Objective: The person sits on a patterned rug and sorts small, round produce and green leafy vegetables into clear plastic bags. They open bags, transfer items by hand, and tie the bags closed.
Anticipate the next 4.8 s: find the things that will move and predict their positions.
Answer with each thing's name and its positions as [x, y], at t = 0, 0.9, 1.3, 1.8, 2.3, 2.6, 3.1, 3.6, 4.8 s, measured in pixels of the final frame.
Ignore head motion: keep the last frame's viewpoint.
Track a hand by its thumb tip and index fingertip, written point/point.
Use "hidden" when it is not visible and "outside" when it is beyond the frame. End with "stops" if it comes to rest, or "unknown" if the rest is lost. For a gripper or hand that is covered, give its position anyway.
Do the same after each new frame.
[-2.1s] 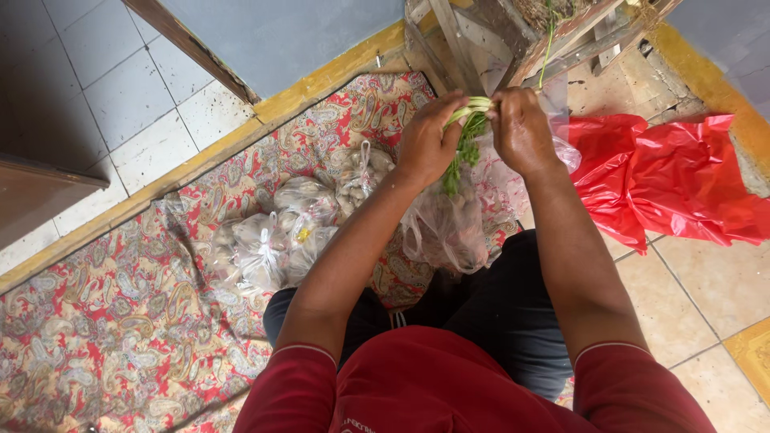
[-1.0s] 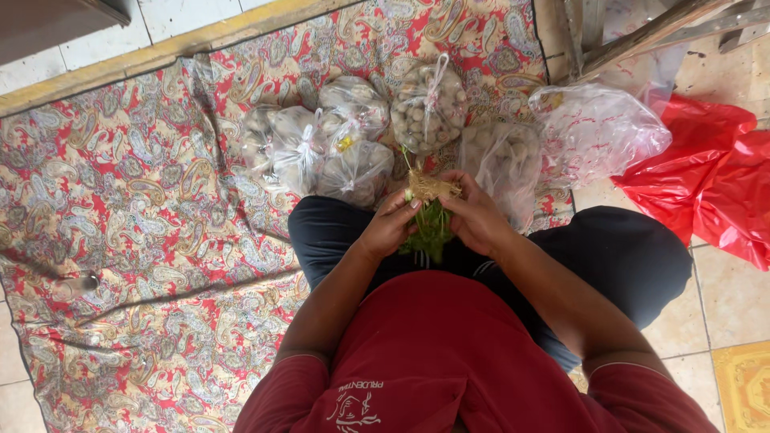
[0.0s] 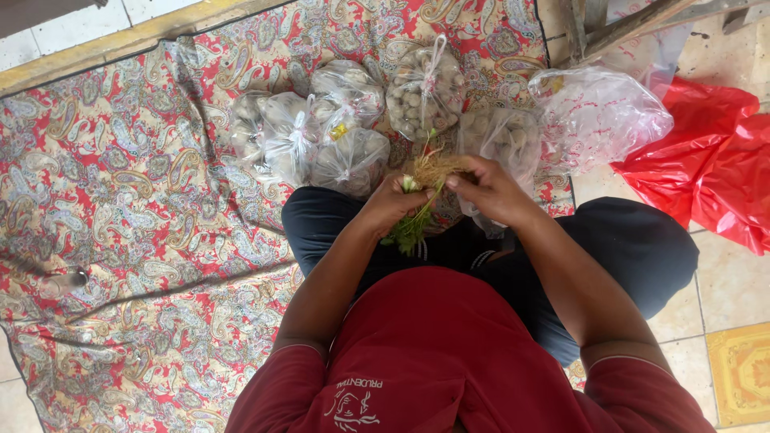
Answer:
bunch of leafy celery: [416, 204] [407, 174] [423, 211] [410, 196] [420, 205] [426, 191] [424, 191] [421, 192] [437, 178]
left hand: [433, 191]/[436, 192] [427, 186]/[425, 184] [417, 212]/[424, 211] [415, 190]/[419, 190] [430, 188]/[437, 182] [444, 176]/[448, 165] [438, 181]/[443, 168] [429, 174]/[433, 163] [429, 151]/[438, 149]
right hand: [453, 176]/[443, 167] [457, 181]/[453, 172] [429, 198]/[429, 202] [703, 12]/[687, 11] outside [469, 156]/[470, 148] [442, 174]/[440, 175] [442, 169]/[442, 150] [440, 158]/[445, 145]

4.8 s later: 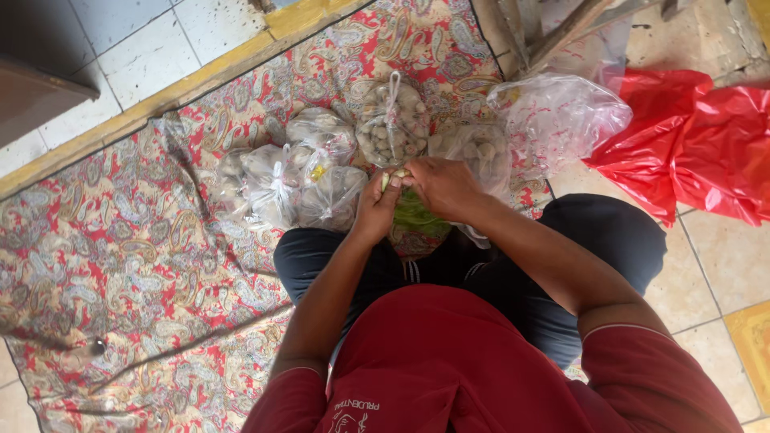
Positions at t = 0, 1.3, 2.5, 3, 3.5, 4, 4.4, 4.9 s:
bunch of leafy celery: [409, 202] [386, 216] [408, 203] [402, 208] [411, 185] [414, 193] [420, 197] [430, 176]
left hand: [397, 178]/[406, 174] [406, 248]/[405, 236] [396, 203]/[401, 201] [392, 214]/[397, 191] [409, 176]/[400, 145] [421, 193]/[406, 148] [423, 201]/[412, 156] [436, 184]/[433, 165]
right hand: [408, 183]/[410, 170] [417, 221]/[421, 241] unknown

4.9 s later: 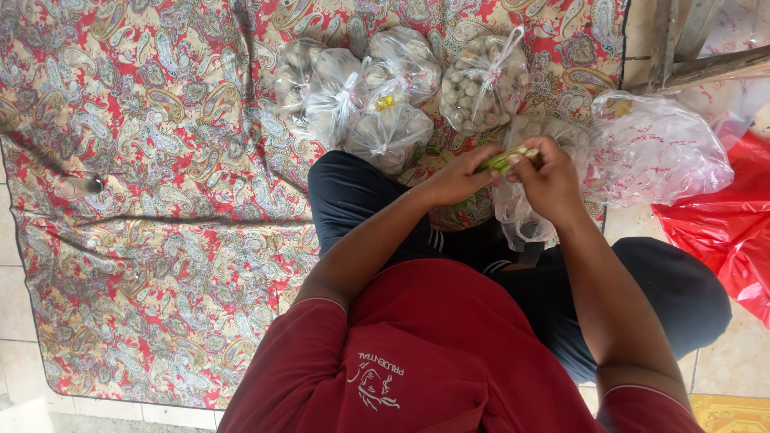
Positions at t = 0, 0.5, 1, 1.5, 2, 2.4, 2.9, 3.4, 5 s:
bunch of leafy celery: [496, 165] [475, 182] [490, 166] [494, 161] [484, 157] [430, 137] [500, 160] [372, 132] [364, 89]
left hand: [497, 175]/[503, 154] [488, 161]/[501, 160] [507, 157]/[515, 150] [504, 148]/[509, 136] [489, 148]/[489, 143] [461, 113]/[469, 108] [513, 144]/[524, 127] [348, 65]/[353, 68] [415, 149]/[414, 126]
right hand: [513, 157]/[517, 150] [523, 149]/[524, 132] [517, 145]/[521, 131] [528, 137]/[525, 140] [540, 150]/[542, 146] [581, 122]/[570, 128] [526, 116]/[526, 117] [621, 98]/[612, 97] unknown

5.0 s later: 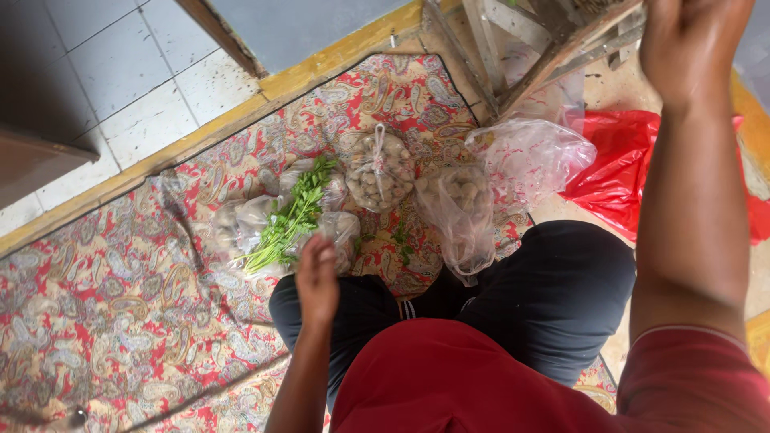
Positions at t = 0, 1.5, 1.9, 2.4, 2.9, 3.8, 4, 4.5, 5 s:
smaller bunch of leafy celery: hidden [390, 218] [394, 222] [399, 245] [387, 274] [371, 280] [372, 287] [391, 276] [394, 267]
left hand: [326, 251]/[321, 234] [387, 218]/[387, 214] [385, 210]/[389, 208] [389, 232]/[393, 233] [386, 252]/[392, 260] [369, 268]/[371, 265] [371, 266]/[370, 266] [397, 243]/[398, 247] [391, 233]/[391, 235]

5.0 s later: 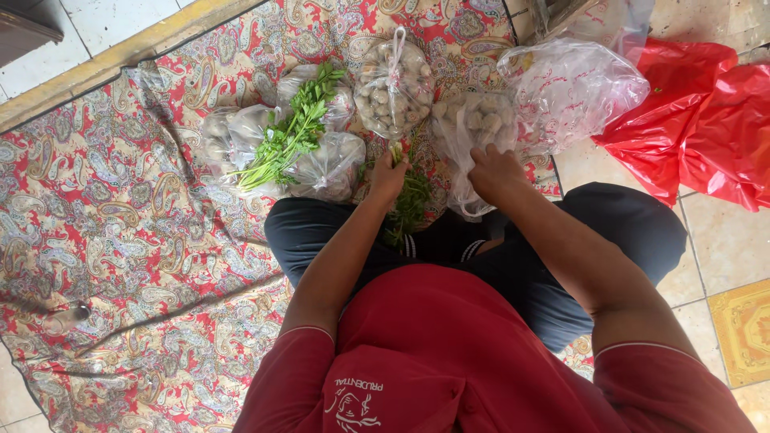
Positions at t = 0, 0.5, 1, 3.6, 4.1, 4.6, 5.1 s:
bunch of leafy celery: [292, 131] [292, 131] [292, 131] [295, 133] [294, 128] [288, 36] [327, 65]
open clear bag of round produce: [474, 138] [484, 139] [468, 128] [494, 70] stops
left hand: [406, 159]/[406, 161] [431, 153]/[402, 119] [430, 144]/[419, 107] [272, 195]/[261, 175] [259, 179]/[256, 177] [287, 42]/[289, 43] [392, 84]/[364, 68]
right hand: [482, 183]/[480, 182] [472, 124]/[476, 120] [498, 160]/[492, 119] [614, 120]/[612, 118] [586, 124]/[597, 108] [569, 124]/[578, 107] [554, 112]/[560, 88]

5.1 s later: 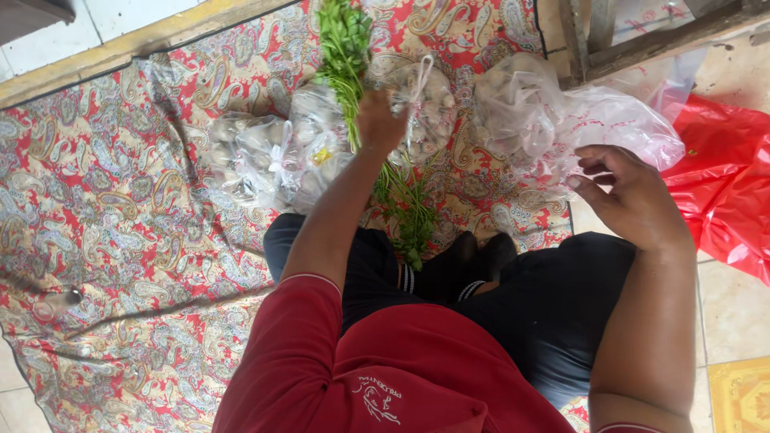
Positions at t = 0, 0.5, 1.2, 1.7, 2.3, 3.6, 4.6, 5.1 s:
smaller bunch of leafy celery: [407, 210] [407, 210] [412, 210] [411, 209] [526, 191] [511, 197] stops
tied clear bag of small round produce: [419, 111] [415, 119] [447, 82] stops
knotted clear bag of pale produce: [331, 183] [331, 183] [331, 183] [331, 183] [331, 183] [381, 193] [327, 189] [327, 189]
knotted clear bag of pale produce: [269, 159] [269, 159] [269, 159] [269, 159] [269, 159] [269, 159] [257, 144] [262, 153]
left hand: [403, 108]/[375, 88] [427, 85]/[426, 86] [431, 178]/[383, 164] [411, 186]/[384, 173] [485, 199]/[469, 176] [370, 198]/[374, 193] [286, 153]/[268, 148] [230, 162]/[208, 159]
right hand: [572, 182]/[581, 156] [577, 186]/[587, 155] [580, 187]/[590, 154] [554, 192]/[562, 160] [546, 180]/[555, 152] [535, 175]/[546, 150] [535, 180]/[541, 155] [551, 182]/[561, 155]

